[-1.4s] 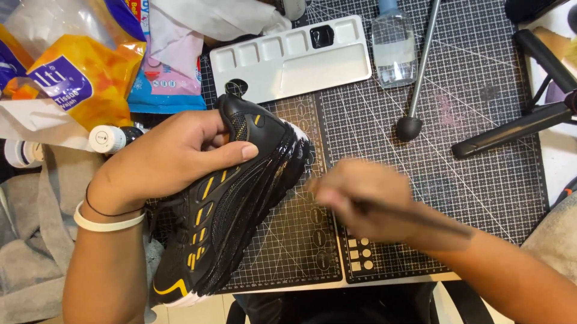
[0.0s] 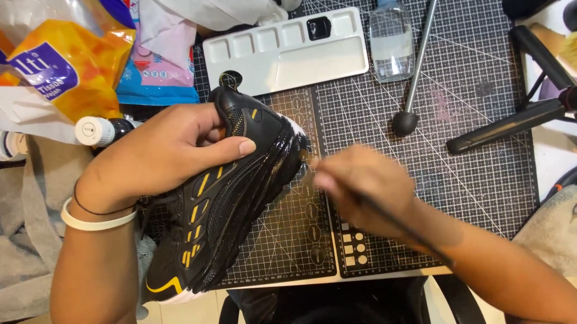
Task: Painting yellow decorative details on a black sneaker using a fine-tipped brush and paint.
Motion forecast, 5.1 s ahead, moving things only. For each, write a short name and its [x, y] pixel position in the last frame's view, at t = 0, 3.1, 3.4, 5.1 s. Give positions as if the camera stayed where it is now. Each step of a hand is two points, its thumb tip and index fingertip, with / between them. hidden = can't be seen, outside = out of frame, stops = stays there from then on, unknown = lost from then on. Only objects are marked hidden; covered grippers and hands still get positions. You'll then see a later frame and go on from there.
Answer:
black sneaker with yellow details: [225, 196] hidden hidden [117, 269]
black paintbrush with gold ferrule: [379, 209] hidden hidden [390, 246]

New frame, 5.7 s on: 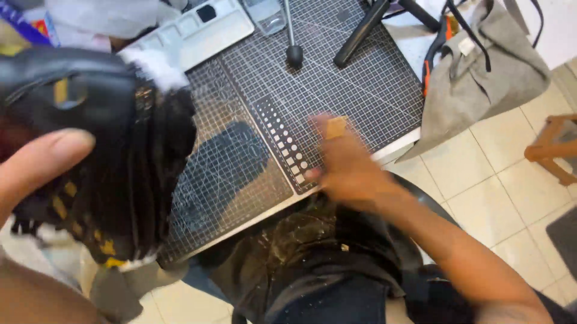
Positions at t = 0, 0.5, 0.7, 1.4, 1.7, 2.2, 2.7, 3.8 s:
black sneaker with yellow details: [108, 157] [232, 122] [242, 116] [205, 124] [165, 109] [137, 93] [163, 86] [183, 97]
black paintbrush with gold ferrule: [343, 144] [490, 102] [435, 46] outside outside outside [335, 156] [346, 135]
left hand: [98, 132]/[97, 70] [255, 159]/[227, 147] [274, 161]/[279, 151] [295, 129]/[266, 154] [239, 113]/[207, 149] [192, 90]/[172, 141] [203, 69]/[176, 127] [208, 60]/[176, 120]
right hand: [325, 169]/[328, 134] [474, 78]/[429, 86] [412, 23]/[384, 16] outside outside outside [320, 157]/[309, 151] [323, 148]/[322, 146]

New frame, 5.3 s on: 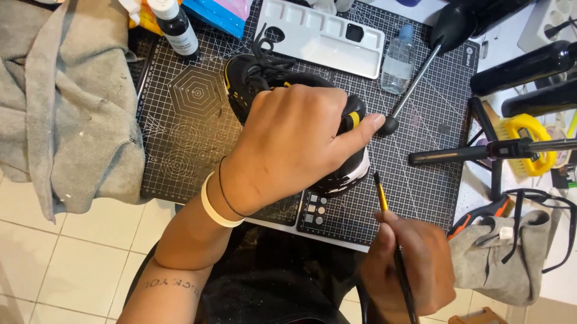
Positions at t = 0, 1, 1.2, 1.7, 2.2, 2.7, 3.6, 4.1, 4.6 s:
black sneaker with yellow details: [288, 90] [289, 96] [290, 96] [283, 88] [294, 88] [324, 100] [303, 113] [307, 113] [313, 116]
black paintbrush with gold ferrule: [397, 252] [364, 277] [379, 272] [338, 265] [393, 268] [411, 272] [421, 265] [415, 268] [441, 254]
left hand: [380, 122]/[318, 137] [392, 129]/[335, 143] [393, 129]/[335, 144] [397, 119]/[335, 137] [391, 119]/[329, 135] [376, 135]/[314, 149] [376, 166]/[324, 173] [378, 165]/[327, 173] [367, 166]/[322, 173]
right hand: [373, 234]/[371, 221] [339, 239]/[349, 227] [354, 235]/[363, 226] [322, 234]/[331, 224] [366, 236]/[368, 223] [378, 240]/[376, 226] [377, 225]/[373, 225] [374, 223]/[371, 222] [418, 222]/[406, 216]

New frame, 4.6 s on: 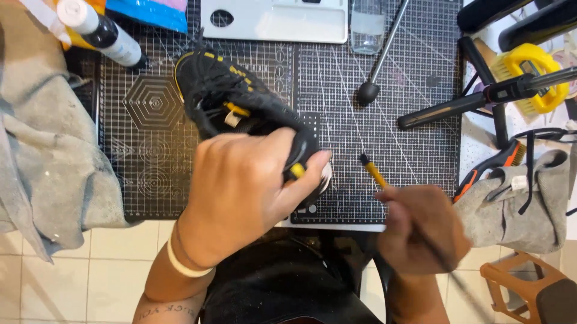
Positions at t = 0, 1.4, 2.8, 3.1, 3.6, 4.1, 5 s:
black sneaker with yellow details: [251, 112] [209, 144] [245, 156] [245, 156] [243, 153] [236, 154] [234, 153]
black paintbrush with gold ferrule: [426, 238] outside [346, 267] [357, 270] [369, 228] [378, 221] [375, 213]
left hand: [325, 156]/[277, 174] [255, 228]/[227, 231] [273, 226]/[245, 238] [270, 227]/[240, 242] [263, 229]/[231, 247] [257, 231]/[224, 249] [254, 231]/[218, 250]
right hand: [396, 206]/[384, 200] outside [332, 266]/[324, 264] [334, 258]/[326, 256] [335, 222]/[329, 220] [337, 228]/[331, 228] [333, 218]/[328, 220]

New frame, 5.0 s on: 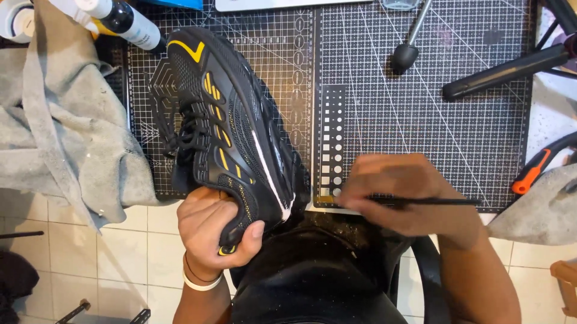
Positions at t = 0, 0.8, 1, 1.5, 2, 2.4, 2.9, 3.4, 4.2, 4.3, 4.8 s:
black sneaker with yellow details: [236, 135] [244, 137] [245, 140] [246, 141] [253, 148] [256, 159] [255, 166] [254, 162] [239, 156] [238, 154] [231, 149]
black paintbrush with gold ferrule: [395, 201] [379, 264] [385, 235] [338, 273] [341, 288] [343, 274] [336, 288] [347, 286] [363, 279] [368, 264] [370, 264]
left hand: [258, 218]/[224, 236] [264, 219]/[231, 237] [267, 220]/[237, 235] [277, 217]/[245, 231] [299, 211]/[265, 226] [310, 208]/[272, 224] [311, 214]/[271, 227] [304, 216]/[265, 232] [287, 218]/[251, 233] [285, 219]/[253, 228] [274, 221]/[248, 224]
right hand: [343, 205]/[339, 208] [342, 253]/[335, 245] [355, 227]/[347, 223] [328, 277]/[321, 261] [321, 273]/[317, 263] [330, 246]/[328, 251] [331, 275]/[328, 289] [328, 267]/[323, 259] [332, 257]/[327, 252] [337, 249]/[333, 246] [335, 246]/[326, 245]

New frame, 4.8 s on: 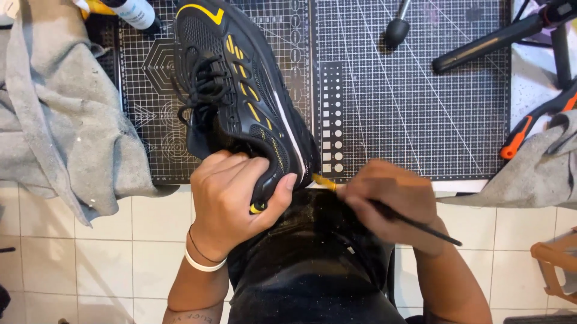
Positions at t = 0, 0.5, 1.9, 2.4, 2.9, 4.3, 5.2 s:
black sneaker with yellow details: [245, 101] [240, 96] [236, 95] [235, 99] [228, 98] [228, 99] [226, 104]
black paintbrush with gold ferrule: [386, 211] [386, 204] [388, 151] outside outside [347, 181] [350, 187]
left hand: [290, 173]/[262, 181] [278, 175]/[246, 190] [266, 176]/[231, 195] [281, 203]/[246, 180] [267, 169]/[246, 175] [266, 162]/[240, 174] [268, 164]/[236, 179]
right hand: [350, 197]/[341, 198] [348, 195]/[341, 197] [349, 153]/[341, 155] outside outside [314, 189]/[307, 186] [331, 210]/[313, 190]

